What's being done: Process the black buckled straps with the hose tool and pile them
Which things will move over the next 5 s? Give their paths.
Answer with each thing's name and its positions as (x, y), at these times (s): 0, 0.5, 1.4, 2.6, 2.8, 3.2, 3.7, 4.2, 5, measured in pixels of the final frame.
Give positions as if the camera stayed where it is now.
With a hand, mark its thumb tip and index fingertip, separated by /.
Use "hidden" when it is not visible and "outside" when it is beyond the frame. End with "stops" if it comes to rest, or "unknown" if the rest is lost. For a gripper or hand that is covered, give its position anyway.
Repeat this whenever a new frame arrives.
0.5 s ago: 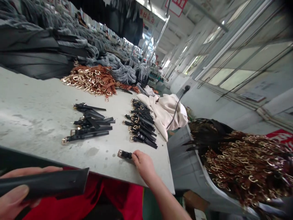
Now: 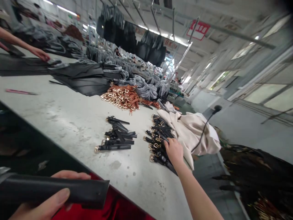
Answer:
black nozzle tool with grey ribbed hose: hidden (23, 190) (86, 170) (118, 157) (122, 158) (92, 164) (103, 165) (88, 165) (106, 163)
black strap with gold buckle: hidden (124, 136) (141, 182) (144, 184) (146, 183) (142, 184) (145, 184) (144, 183) (147, 184)
right hand: (163, 140)/(163, 140) (130, 140)/(127, 137) (136, 184)/(134, 178) (144, 182)/(141, 174) (144, 182)/(141, 173) (141, 184)/(137, 178) (141, 185)/(138, 179) (142, 185)/(139, 179) (144, 185)/(141, 181)

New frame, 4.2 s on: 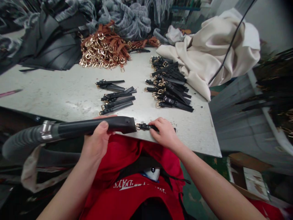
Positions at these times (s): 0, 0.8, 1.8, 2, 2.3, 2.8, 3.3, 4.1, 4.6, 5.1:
black nozzle tool with grey ribbed hose: (76, 128) (95, 122) (98, 124) (83, 126) (94, 124) (112, 116) (76, 128) (76, 136) (76, 138) (77, 138)
left hand: (114, 122)/(111, 119) (126, 121)/(121, 119) (125, 122)/(122, 119) (116, 123)/(113, 119) (133, 126)/(130, 120) (145, 124)/(140, 118) (112, 123)/(110, 120) (108, 132)/(107, 128) (108, 135)/(107, 131) (108, 136)/(108, 131)
right hand: (153, 129)/(149, 126) (154, 129)/(151, 127) (154, 129)/(151, 126) (154, 129)/(151, 126) (163, 128)/(160, 126) (163, 128)/(159, 128) (164, 128)/(160, 127) (155, 129)/(151, 126) (155, 129)/(152, 125) (154, 129)/(153, 130)

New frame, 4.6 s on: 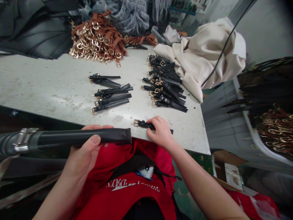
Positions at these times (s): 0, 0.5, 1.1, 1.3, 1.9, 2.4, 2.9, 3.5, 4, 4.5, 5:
black nozzle tool with grey ribbed hose: (63, 137) (65, 138) (63, 140) (63, 141) (60, 144) (68, 144) (81, 138) (137, 110) (92, 113) (53, 140) (47, 142)
black strap with gold buckle: (152, 126) (152, 128) (152, 127) (152, 128) (151, 128) (153, 127) (154, 128) (168, 128) (157, 126) (154, 126) (140, 124)
left hand: (101, 134)/(100, 129) (102, 135)/(101, 130) (102, 137)/(101, 131) (101, 137)/(101, 132) (98, 139)/(99, 133) (98, 138)/(99, 133) (111, 134)/(109, 128) (166, 117)/(160, 115) (130, 112)/(125, 109) (94, 133)/(96, 127) (79, 134)/(84, 128)
right hand: (149, 128)/(146, 124) (149, 128)/(147, 128) (149, 127)/(147, 129) (149, 128)/(147, 130) (149, 130)/(146, 132) (149, 128)/(146, 131) (173, 127)/(171, 123) (173, 128)/(169, 128) (173, 129)/(171, 129) (157, 131)/(156, 124) (146, 130)/(145, 120)

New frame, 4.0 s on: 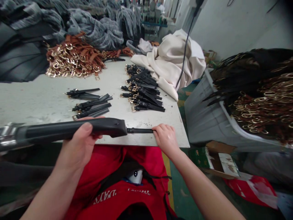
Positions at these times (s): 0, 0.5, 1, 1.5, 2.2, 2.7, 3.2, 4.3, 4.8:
black nozzle tool with grey ribbed hose: (55, 131) (15, 164) (9, 167) (38, 156) (50, 137) (52, 136) outside (31, 134) outside
black strap with gold buckle: (139, 131) (136, 132) (122, 132) (124, 129) (125, 128) (125, 129) (123, 128) (122, 128) (115, 128)
left hand: (97, 123)/(96, 121) (61, 149)/(67, 143) (46, 153)/(54, 146) (81, 141)/(78, 139) (90, 130)/(87, 127) (87, 129)/(86, 127) (57, 135)/(58, 133) (75, 121)/(70, 123) (38, 144)/(49, 140)
right hand: (155, 132)/(153, 132) (140, 136)/(138, 129) (127, 137)/(127, 127) (127, 129)/(124, 129) (127, 128)/(125, 128) (127, 129)/(125, 129) (126, 126)/(125, 127) (123, 125)/(124, 127) unknown

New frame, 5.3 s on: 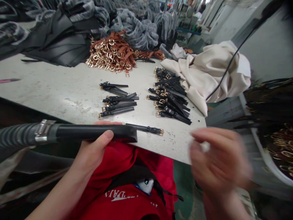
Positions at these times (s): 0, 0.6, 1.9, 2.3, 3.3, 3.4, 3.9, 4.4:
black nozzle tool with grey ribbed hose: (75, 132) (117, 113) (66, 135) (64, 140) (61, 149) (63, 151) (51, 163) (51, 143)
black strap with gold buckle: (145, 128) (154, 130) (147, 130) (147, 131) (151, 127) (156, 129) (154, 131) (143, 135)
left hand: (112, 130)/(111, 126) (148, 118)/(145, 116) (88, 131)/(92, 129) unknown
right hand: (166, 138)/(164, 128) (160, 134)/(155, 129) (162, 136)/(159, 132) (162, 137)/(159, 133) (158, 139)/(160, 135) (155, 140)/(158, 136) (154, 133)/(150, 133) (141, 138)/(141, 132)

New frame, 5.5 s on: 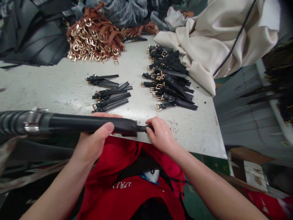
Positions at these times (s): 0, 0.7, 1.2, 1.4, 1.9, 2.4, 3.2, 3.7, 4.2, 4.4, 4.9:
black nozzle tool with grey ribbed hose: (72, 123) (70, 123) (91, 122) (47, 134) (34, 157) (31, 162) (84, 118) (98, 115) (67, 126) (68, 125) (68, 129)
black strap with gold buckle: (147, 129) (148, 128) (152, 127) (148, 129) (148, 130) (149, 129) (150, 130) (154, 127) (147, 131) (144, 131) (149, 134)
left hand: (122, 123)/(119, 119) (116, 121)/(113, 118) (122, 124)/(120, 119) (93, 127)/(96, 123) (77, 147)/(84, 137) (73, 152)/(79, 143) (132, 123)/(131, 118) (131, 123)/(131, 117) (110, 124)/(110, 119) (111, 125)/(110, 121) (111, 127)/(110, 123)
right hand: (150, 128)/(146, 126) (150, 128)/(146, 124) (151, 128)/(147, 123) (151, 128)/(147, 126) (139, 128)/(139, 129) (145, 126)/(143, 129) (152, 127)/(149, 123) (152, 127)/(148, 122) (145, 131)/(142, 130) (145, 131)/(145, 133) (147, 127)/(147, 129)

